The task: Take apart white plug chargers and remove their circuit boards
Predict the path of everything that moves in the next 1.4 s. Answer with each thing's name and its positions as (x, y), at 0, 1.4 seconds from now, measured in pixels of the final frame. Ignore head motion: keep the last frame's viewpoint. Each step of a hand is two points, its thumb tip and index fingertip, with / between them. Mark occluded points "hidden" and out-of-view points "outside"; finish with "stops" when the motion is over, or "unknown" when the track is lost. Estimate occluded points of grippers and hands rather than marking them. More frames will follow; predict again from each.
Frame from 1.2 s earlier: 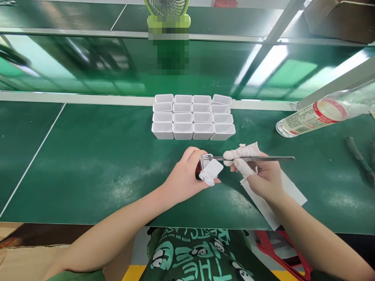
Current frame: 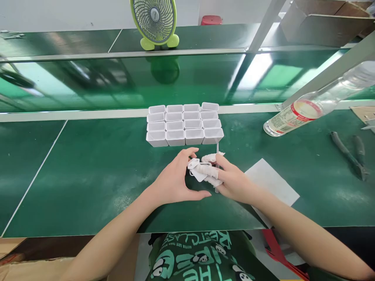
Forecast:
white plug charger: (198, 169) (233, 91)
left hand: (208, 193)/(199, 150) (186, 158)/(186, 141)
right hand: (211, 177)/(196, 170) (231, 90)/(237, 81)

